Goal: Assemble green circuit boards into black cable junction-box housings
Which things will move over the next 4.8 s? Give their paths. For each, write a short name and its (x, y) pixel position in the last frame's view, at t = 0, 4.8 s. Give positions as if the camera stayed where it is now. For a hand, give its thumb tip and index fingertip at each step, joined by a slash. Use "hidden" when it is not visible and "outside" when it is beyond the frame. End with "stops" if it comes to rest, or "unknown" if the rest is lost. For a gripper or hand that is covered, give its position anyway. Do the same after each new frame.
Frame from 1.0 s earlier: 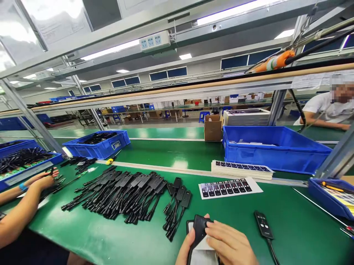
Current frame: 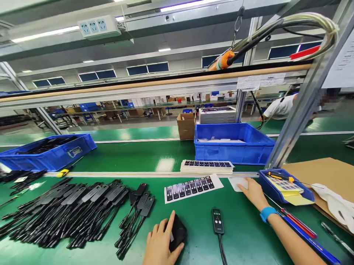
black housing half with slot window: (176, 232) (146, 234)
left hand: (177, 243)/(172, 213) (134, 222)/(146, 207)
right hand: (238, 181)/(242, 180) (227, 138)/(242, 134)

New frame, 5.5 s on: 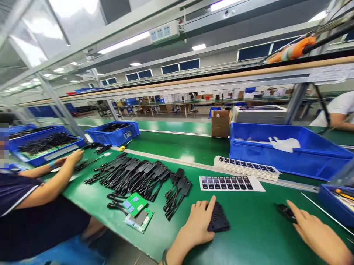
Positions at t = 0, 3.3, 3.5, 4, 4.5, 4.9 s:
black housing half with slot window: (216, 216) (229, 257) stops
black housing base: (220, 223) (227, 225) (227, 228) stops
green circuit board with black heatsink and cables: (139, 219) (273, 230) (244, 235) (230, 222) (227, 221) (227, 224)
black inline controller with cable: (287, 213) (297, 213) stops
left hand: (213, 239)/(215, 198) (230, 256)/(231, 218) (242, 255)/(246, 218) (232, 236)/(231, 216) (229, 235)/(228, 213) (231, 244)/(228, 214)
right hand: (294, 220)/(286, 204) (288, 261)/(281, 256) (264, 263)/(263, 253) (254, 224)/(242, 219) (245, 229)/(242, 231) (244, 234)/(244, 238)

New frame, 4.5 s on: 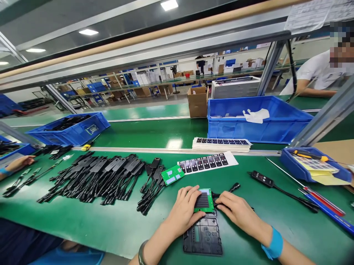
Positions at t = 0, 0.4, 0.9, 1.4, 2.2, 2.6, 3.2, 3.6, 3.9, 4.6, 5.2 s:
black housing base: (202, 202) (202, 202) (202, 202) (202, 202) (202, 202) (202, 202) (201, 205) (201, 203) (200, 202) (202, 199) (205, 195)
green circuit board with black heatsink and cables: (202, 201) (203, 204) (203, 203) (204, 203) (204, 204) (204, 206) (202, 205) (202, 201) (200, 201) (202, 199) (205, 194)
left hand: (205, 213)/(203, 194) (207, 220)/(203, 195) (206, 218)/(204, 193) (205, 216)/(206, 196) (211, 222)/(212, 207) (211, 228)/(212, 209) (189, 218)/(192, 185) (195, 192)/(196, 193) (196, 190)/(192, 197) (194, 189)/(189, 194) (197, 182)/(198, 188)
right hand: (219, 204)/(216, 206) (219, 207)/(218, 211) (219, 198)/(217, 201) (221, 202)/(216, 204) (219, 208)/(218, 212) (219, 207)/(216, 211) (215, 221)/(211, 204) (216, 217)/(212, 204) (216, 208)/(212, 206) (204, 192)/(207, 200) (207, 196)/(207, 195)

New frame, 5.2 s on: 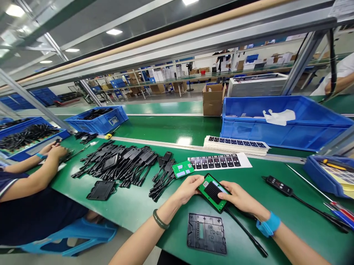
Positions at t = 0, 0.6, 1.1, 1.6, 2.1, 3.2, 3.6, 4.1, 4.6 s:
black housing base: (213, 193) (215, 189) (213, 184) hidden hidden (214, 196) stops
green circuit board with black heatsink and cables: (213, 192) (215, 188) (213, 183) hidden hidden (214, 195) stops
green circuit board with blue pads and cables: (183, 169) (183, 169) (183, 169) (183, 169) (183, 169) (183, 169) (183, 169) (222, 154) (218, 241)
black housing cover: (101, 190) (101, 190) (101, 190) (101, 190) (103, 194) (165, 225) (166, 224) (171, 205) (167, 201)
black housing cover: (111, 162) (111, 162) (111, 162) (111, 162) (111, 162) (113, 201) (147, 179) (143, 180) (143, 180)
left hand: (207, 178)/(207, 185) (211, 188)/(209, 183) (218, 198)/(212, 185) (122, 198)/(131, 178) (89, 208)/(108, 183) (106, 209)/(114, 190) (146, 186)/(142, 175) (172, 218)/(171, 200) outside/(221, 223)
right hand: (216, 193)/(215, 193) (216, 189)/(215, 187) (213, 185)/(212, 183) unknown

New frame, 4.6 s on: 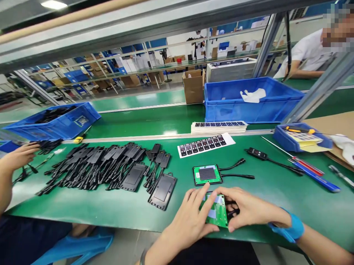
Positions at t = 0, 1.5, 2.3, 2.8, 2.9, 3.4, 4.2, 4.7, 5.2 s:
green circuit board with blue pads and cables: (216, 210) (208, 207) (208, 206) (208, 205) (208, 206) (209, 201) (207, 201) (208, 201) (204, 202)
left hand: (219, 231)/(217, 194) (215, 231)/(208, 191) (215, 229)/(208, 193) (214, 230)/(210, 195) (213, 227)/(212, 199) (211, 214)/(215, 204) (216, 229)/(214, 204) (220, 231)/(214, 204) (213, 210)/(216, 202)
right hand: (229, 232)/(210, 197) (223, 200)/(223, 203) (223, 199)/(222, 203) (220, 201)/(229, 209) (219, 200)/(230, 210) (227, 207)/(220, 206) (224, 206)/(217, 203) (225, 206)/(218, 206) (220, 211)/(215, 200)

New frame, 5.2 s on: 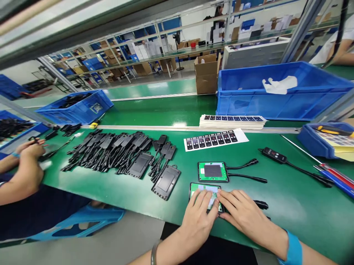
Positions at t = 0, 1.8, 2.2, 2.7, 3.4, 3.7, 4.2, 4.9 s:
red-handled screwdriver: (322, 164) (305, 157) (238, 180) (206, 176) (243, 206) (223, 210) (279, 185) (290, 176)
left hand: (215, 208)/(218, 200) (216, 214)/(222, 202) (217, 213)/(223, 203) (220, 213)/(223, 203) (223, 246)/(213, 187) (217, 230)/(211, 184) (215, 214)/(217, 200) (204, 216)/(207, 186)
right hand: (222, 210)/(218, 198) (290, 172)/(297, 170) (223, 181)/(222, 184) (195, 179)/(192, 181) (222, 197)/(215, 200) (217, 209)/(215, 217) (261, 189)/(259, 189) (280, 176)/(278, 170)

